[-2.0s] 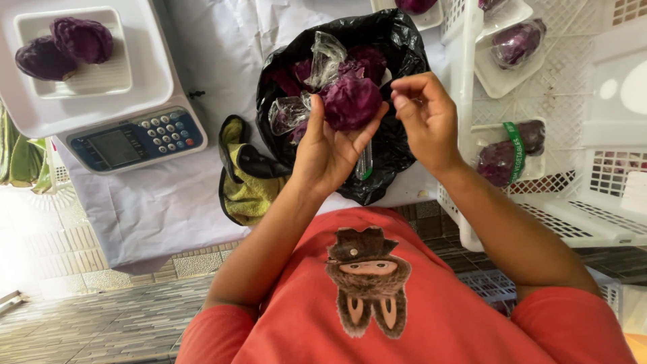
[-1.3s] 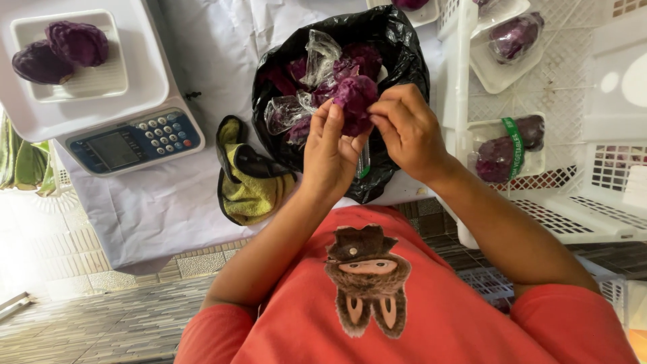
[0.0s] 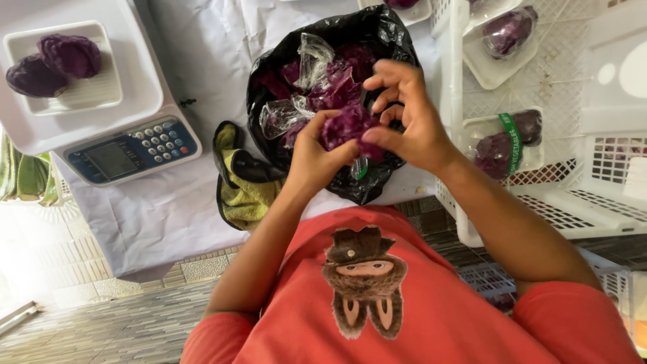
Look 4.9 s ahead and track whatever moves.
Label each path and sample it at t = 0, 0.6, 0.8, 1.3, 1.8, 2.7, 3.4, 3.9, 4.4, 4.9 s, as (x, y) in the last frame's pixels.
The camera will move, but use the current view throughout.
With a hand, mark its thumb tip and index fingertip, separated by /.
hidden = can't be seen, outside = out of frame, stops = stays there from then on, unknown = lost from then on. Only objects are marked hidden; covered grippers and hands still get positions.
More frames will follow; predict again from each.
small purple cabbage: (350, 129) (353, 137) (347, 128) (338, 123) (346, 131) (352, 127) (349, 116) (349, 120) (361, 130) (364, 147)
torn purple cabbage leaf: hidden hidden hidden hidden hidden hidden (388, 120) (401, 104) (414, 87) (414, 80)
left hand: (364, 144)/(346, 119) (365, 151)/(357, 108) (357, 141)/(348, 107) (361, 134)/(342, 103) (362, 148)/(346, 101) (371, 141)/(342, 96) (354, 134)/(346, 105) (358, 137)/(340, 104) (363, 149)/(361, 106) (349, 172)/(368, 110)
right hand: (369, 125)/(378, 76) (391, 93)/(383, 94) (388, 98)/(376, 98) (366, 115)/(365, 101) (369, 111)/(355, 103) (386, 104)/(374, 109) (357, 152)/(364, 97) (368, 112)/(352, 96) (406, 76)/(392, 79) (414, 74)/(402, 78)

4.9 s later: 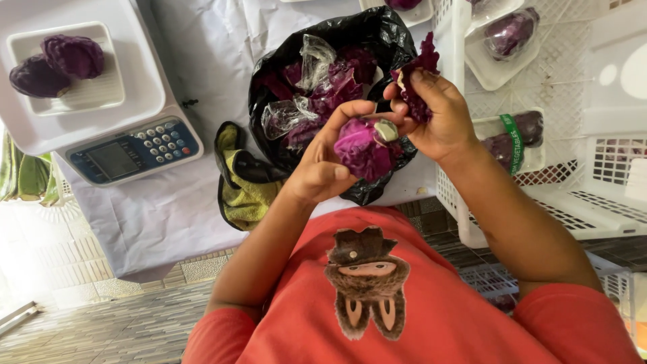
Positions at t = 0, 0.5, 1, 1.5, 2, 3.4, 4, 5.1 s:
small purple cabbage: (366, 148) (381, 163) (304, 134) (289, 126) (289, 123) (307, 145) (318, 167) (308, 177)
green and clear utility knife: (361, 164) (361, 164) (361, 164) (351, 161) (365, 153) (301, 204) (320, 155) (343, 202)
torn purple cabbage leaf: (416, 81) (406, 84) (337, 85) stops
left hand: (350, 173)/(370, 111) (380, 207)/(382, 106) (277, 151)/(314, 96) (258, 121)/(316, 107) (256, 119)/(300, 113) (281, 121)/(313, 123) (301, 157)/(334, 142) (267, 146)/(334, 143)
right hand: (415, 75)/(404, 79) (402, 82)/(394, 82) (370, 125)/(363, 81) (355, 129)/(370, 107) (357, 158)/(378, 115) (321, 182)/(311, 129) (346, 144)/(330, 111) (370, 153)/(358, 106)

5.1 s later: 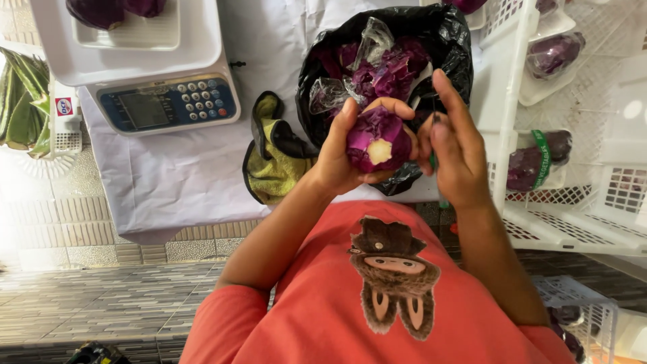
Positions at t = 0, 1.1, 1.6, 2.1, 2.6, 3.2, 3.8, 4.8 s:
small purple cabbage: (378, 141) (380, 131) (391, 123) (398, 131) (398, 138) (409, 140) (425, 137) (450, 129)
green and clear utility knife: (435, 157) (429, 182) (425, 173) (420, 160) stops
left hand: (347, 101)/(409, 111) (346, 94)/(411, 117) (352, 92)/(409, 110) (420, 175)/(377, 86) (403, 147)/(398, 95) (400, 153)/(395, 82) (388, 139)/(403, 84) (413, 155)/(405, 105)
right hand: (440, 128)/(436, 81) (411, 117)/(424, 74) (392, 135)/(414, 98) (436, 139)/(417, 101) (428, 151)/(432, 112) (426, 155)/(432, 113) (457, 131)/(438, 127) (447, 129)/(407, 138)

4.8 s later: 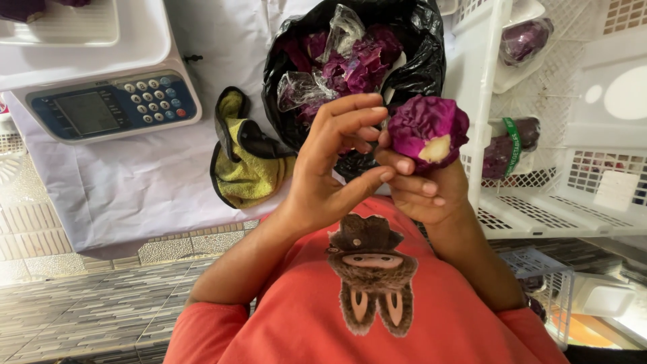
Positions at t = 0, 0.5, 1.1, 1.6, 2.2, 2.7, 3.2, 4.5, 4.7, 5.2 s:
small purple cabbage: (428, 131) (416, 128) (414, 120) (405, 130) (403, 130) (395, 137) (397, 146) (420, 143) (420, 144) (414, 129)
broad purple cabbage leaf: hidden hidden hidden hidden hidden hidden hidden (366, 123) (366, 120) (348, 95)
left hand: (392, 169)/(381, 116) (380, 147)/(384, 112) (395, 161)/(379, 123) (400, 168)/(370, 131) (384, 145)/(377, 134) (349, 130)/(350, 126) (379, 128)/(381, 99) (362, 107)/(368, 103) (360, 101)/(367, 100) (339, 104)/(343, 61)
right hand: (424, 131)/(383, 142) (419, 138)/(377, 139) (432, 140)/(437, 124) (414, 164)/(430, 104) (398, 169)/(433, 111) (406, 155)/(417, 111) (416, 155)/(412, 123) (444, 125)/(411, 112) (435, 124)/(403, 116) (431, 124)/(405, 96)

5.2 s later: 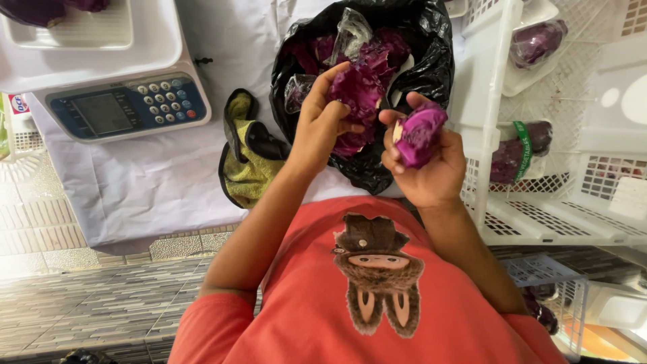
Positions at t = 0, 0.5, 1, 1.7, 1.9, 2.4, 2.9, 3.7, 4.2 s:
small purple cabbage: (420, 134) (417, 123) (390, 143) (375, 152) (371, 148) (384, 165) (386, 173) (333, 176) (267, 173)
broad purple cabbage leaf: (355, 99) (359, 84) stops
left hand: (345, 108)/(350, 66) (363, 108)/(336, 65) (371, 145)/(402, 109) (350, 143)/(392, 126) (347, 147)/(382, 130) (363, 141)/(395, 137) (359, 149)/(388, 162) (304, 205)/(297, 184) (246, 197)/(236, 156)
right hand: (437, 129)/(412, 101) (402, 151)/(437, 93) (400, 186)/(451, 118) (434, 176)/(443, 144) (411, 189)/(418, 157) (431, 195)/(427, 180) (422, 192)/(418, 170) (356, 206)/(359, 155) (273, 199)/(286, 169)

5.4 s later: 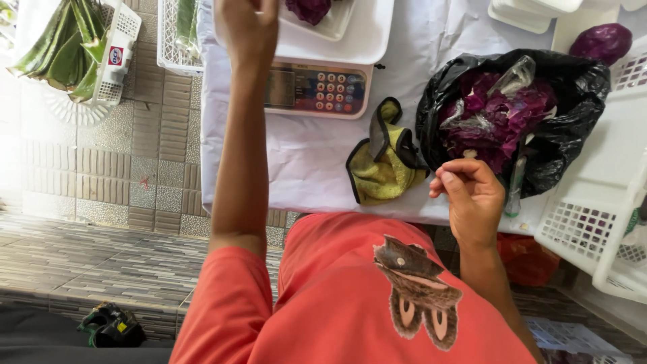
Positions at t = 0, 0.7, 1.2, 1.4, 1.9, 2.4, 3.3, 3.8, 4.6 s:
small purple cabbage: (308, 8) (308, 8) (308, 8) (308, 8) (308, 8) (308, 8) (422, 21) (417, 14) (417, 14)
round purple cabbage: outside outside outside outside outside outside (445, 39) (433, 35) hidden
white foam tray: (318, 16) (318, 16) (318, 16) (318, 16) (318, 16) outside (437, 19) (429, 15) (417, 10)
empty white foam tray: (551, 4) (551, 4) (551, 4) (551, 4) (551, 4) (551, 4) (551, 4) (551, 4) outside
left hand: outside/(265, 6) (17, 67)/(60, 78) outside outside outside outside outside outside outside
right hand: (444, 173)/(447, 169) (474, 153)/(467, 138) (470, 141)/(476, 116) (429, 116)/(438, 81) outside outside (462, 30)/(473, 34) (464, 24)/(474, 25) (566, 12)/(560, 5)

